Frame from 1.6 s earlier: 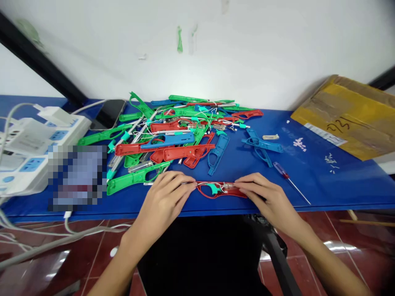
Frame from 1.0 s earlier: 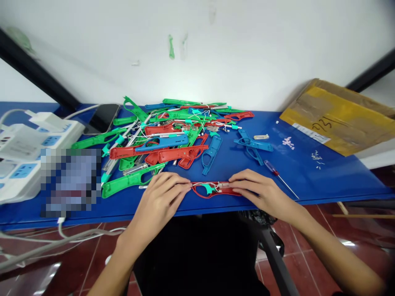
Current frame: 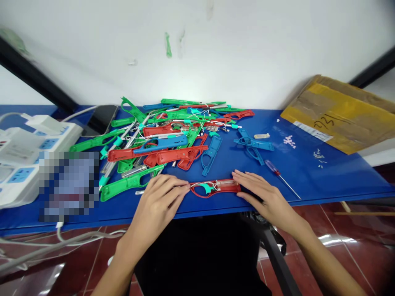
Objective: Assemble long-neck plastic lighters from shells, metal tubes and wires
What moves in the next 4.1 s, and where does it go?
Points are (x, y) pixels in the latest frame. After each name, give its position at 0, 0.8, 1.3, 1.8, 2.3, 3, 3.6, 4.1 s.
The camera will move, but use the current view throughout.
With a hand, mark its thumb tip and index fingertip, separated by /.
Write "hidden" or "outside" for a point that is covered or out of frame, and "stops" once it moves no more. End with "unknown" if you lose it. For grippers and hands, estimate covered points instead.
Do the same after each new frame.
red plastic shell half: (175, 155) (173, 155) (257, 145) (209, 240) (212, 192) (211, 184) stops
left hand: (185, 191)/(191, 190) (184, 191)/(191, 189) (185, 191)/(192, 185) (216, 261)/(210, 212) (184, 197)/(192, 186) (176, 195)/(187, 182) (182, 190)/(190, 182) (183, 188)/(192, 185)
right hand: (240, 195)/(230, 177) (197, 150)/(193, 146) (264, 134)/(271, 133) (208, 240)/(207, 218) (226, 202)/(218, 182) (230, 193)/(220, 183) (228, 192)/(219, 180) (224, 189)/(217, 179)

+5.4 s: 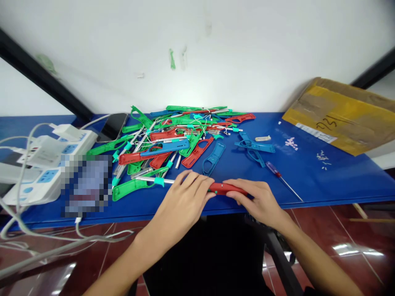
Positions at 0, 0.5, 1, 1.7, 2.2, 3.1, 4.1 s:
red lighter body with metal tube and wires: (217, 189) (207, 222) (133, 183) (217, 190) (188, 180) (200, 177) (199, 179)
red plastic shell half: (225, 189) (213, 231) (115, 187) (207, 186) (178, 182) (187, 179) (186, 181)
left hand: (215, 193)/(215, 182) (202, 201)/(215, 182) (123, 186)/(129, 168) (210, 188)/(208, 176) (186, 180)/(167, 171) (199, 182)/(194, 172) (196, 177)/(195, 173)
right hand: (228, 190)/(220, 183) (316, 170)/(313, 163) (323, 162)/(322, 167) (324, 167)/(328, 170) unknown

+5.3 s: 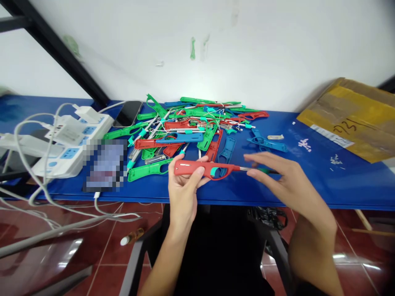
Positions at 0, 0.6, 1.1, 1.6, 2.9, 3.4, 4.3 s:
red lighter body with metal tube and wires: (213, 170) (215, 171) (213, 172) (234, 181) (220, 182) stops
red plastic shell half: (205, 169) (207, 171) (204, 171) (227, 182) (212, 184) stops
red-handled screwdriver: hidden hidden (292, 171) (316, 187) (212, 170) (207, 169) (201, 174)
left hand: (203, 165)/(185, 154) (181, 160)/(185, 157) (187, 168)/(187, 163) (216, 194)/(212, 179) (208, 192)/(205, 179) stops
right hand: (244, 172)/(239, 156) (249, 178)/(241, 172) (276, 164)/(278, 158) (321, 187)/(307, 159) (212, 171)/(201, 158) (209, 174)/(197, 161) (206, 178)/(190, 163)

